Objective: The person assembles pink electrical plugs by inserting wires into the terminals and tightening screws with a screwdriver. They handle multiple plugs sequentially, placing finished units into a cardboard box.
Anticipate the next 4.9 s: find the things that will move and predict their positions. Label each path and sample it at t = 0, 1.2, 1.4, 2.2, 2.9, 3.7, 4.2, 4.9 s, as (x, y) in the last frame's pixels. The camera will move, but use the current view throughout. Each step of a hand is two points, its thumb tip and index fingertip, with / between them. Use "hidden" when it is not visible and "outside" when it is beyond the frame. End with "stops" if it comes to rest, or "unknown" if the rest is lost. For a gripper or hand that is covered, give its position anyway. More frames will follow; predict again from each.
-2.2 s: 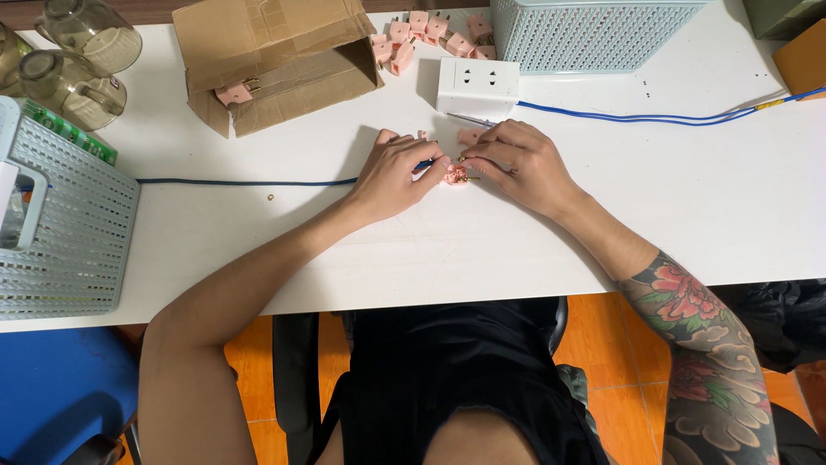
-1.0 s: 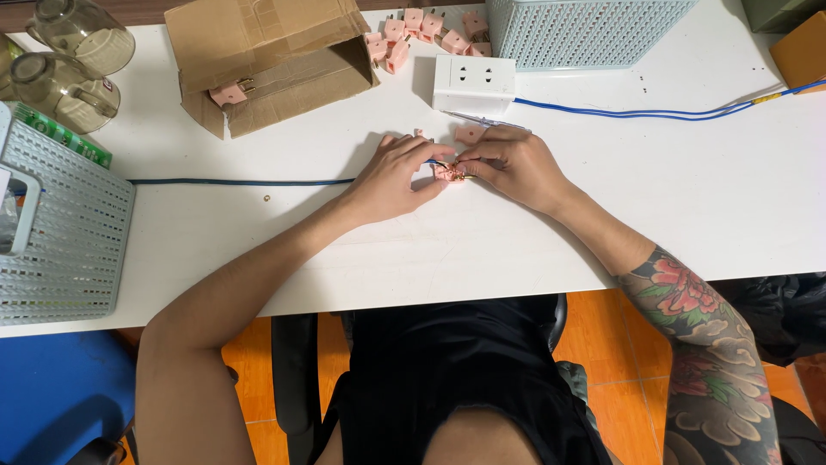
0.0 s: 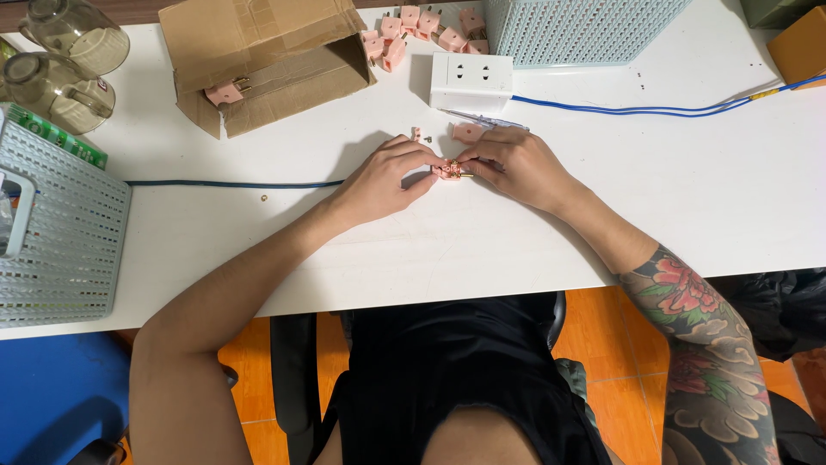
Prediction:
clear-handled tester screwdriver: (487, 120) (487, 120) (488, 122) (479, 119) (476, 127) (467, 130) stops
right hand: (460, 164)/(460, 159) (509, 134)/(511, 120) (507, 133)/(509, 119) (494, 109)/(486, 69) (492, 119)/(473, 84) (463, 129)/(464, 92) (468, 126)/(456, 96) (472, 123)/(458, 94)

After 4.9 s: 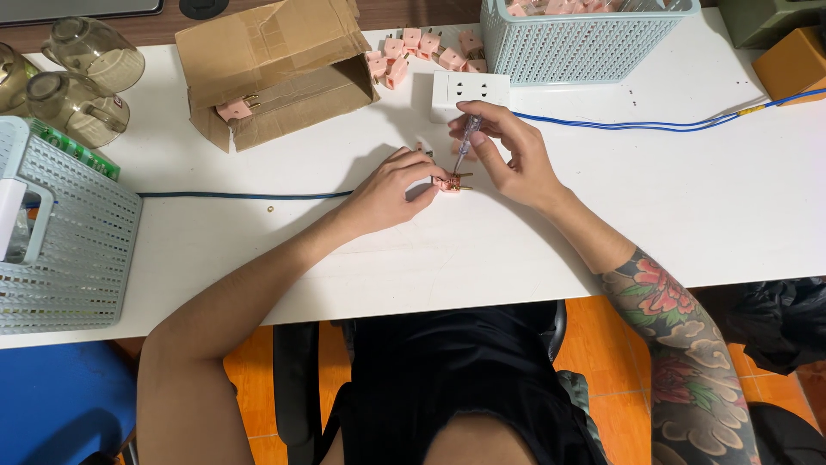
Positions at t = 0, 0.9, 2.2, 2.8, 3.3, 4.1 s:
clear-handled tester screwdriver: (465, 143) (463, 144) (463, 144) (464, 144) (469, 136) (486, 135)
right hand: (471, 136)/(458, 109) (464, 140)/(457, 108) (464, 139)/(454, 106) (458, 144)/(458, 108) (470, 133)/(473, 106) (498, 147)/(492, 135)

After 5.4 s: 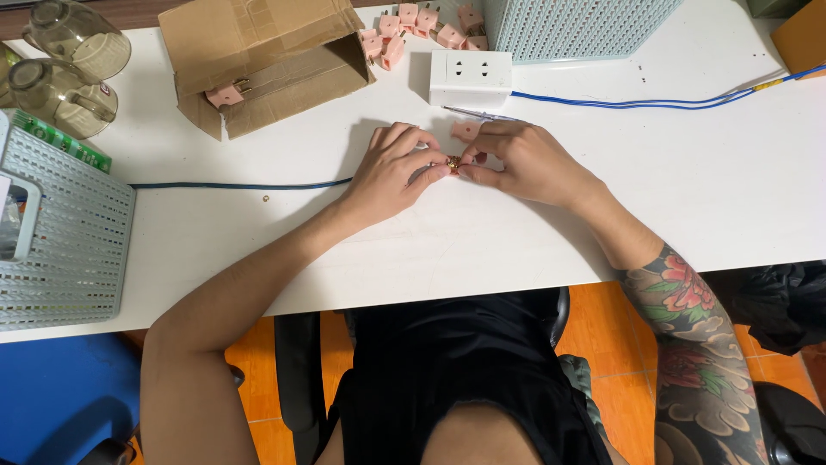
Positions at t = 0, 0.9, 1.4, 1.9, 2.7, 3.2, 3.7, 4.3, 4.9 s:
right hand: (461, 174)/(467, 162) (453, 167)/(452, 160) (452, 166)/(451, 163) (452, 166)/(450, 161) (453, 167)/(454, 164) (453, 168)/(454, 163) (452, 167)/(451, 158) (471, 166)/(472, 157) (462, 171)/(463, 161)

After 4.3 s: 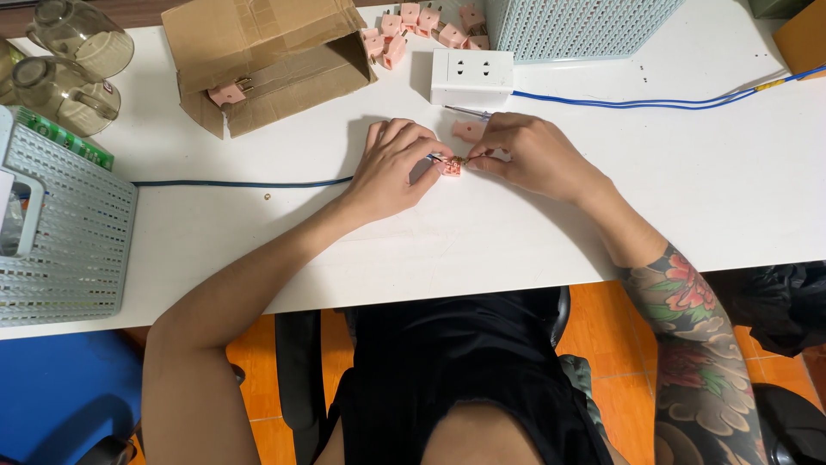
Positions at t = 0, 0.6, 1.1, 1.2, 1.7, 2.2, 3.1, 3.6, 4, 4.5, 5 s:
left hand: (441, 166)/(444, 155) (442, 167)/(439, 163) (442, 167)/(439, 162) (443, 168)/(439, 163) (443, 168)/(440, 163) (438, 169)/(440, 165) (434, 161)/(445, 166) stops
right hand: (472, 165)/(473, 156) (463, 169)/(464, 159) (456, 169)/(459, 158) (456, 166)/(458, 157) (458, 169)/(458, 161) (459, 170)/(459, 164) (467, 174)/(465, 172) (465, 170)/(466, 171) (466, 175)/(466, 175) (467, 173)/(467, 173) (502, 129)/(501, 120)

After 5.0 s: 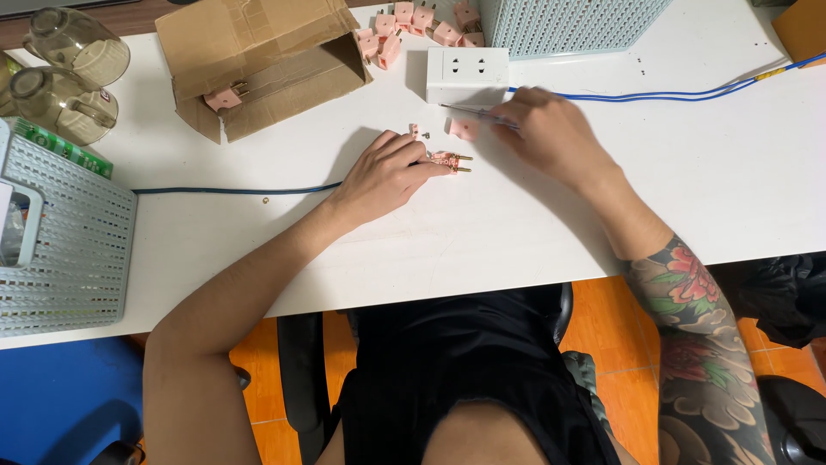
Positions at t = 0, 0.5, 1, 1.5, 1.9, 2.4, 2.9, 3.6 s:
clear-handled tester screwdriver: (487, 115) (480, 89) (472, 126) (465, 132) (465, 134) (458, 141) stops
left hand: (429, 162)/(443, 171) (424, 161)/(450, 169) (427, 163)/(453, 166) (428, 164)/(452, 167) (429, 164)/(444, 173) (431, 165)/(438, 176) (431, 164)/(437, 174) (429, 165)/(426, 176)
right hand: (498, 127)/(496, 118) (500, 106)/(508, 95) (485, 120)/(473, 90) (468, 131)/(468, 105) (465, 138)/(472, 110) (462, 135)/(451, 106) (452, 143)/(446, 117) (452, 147)/(446, 115)

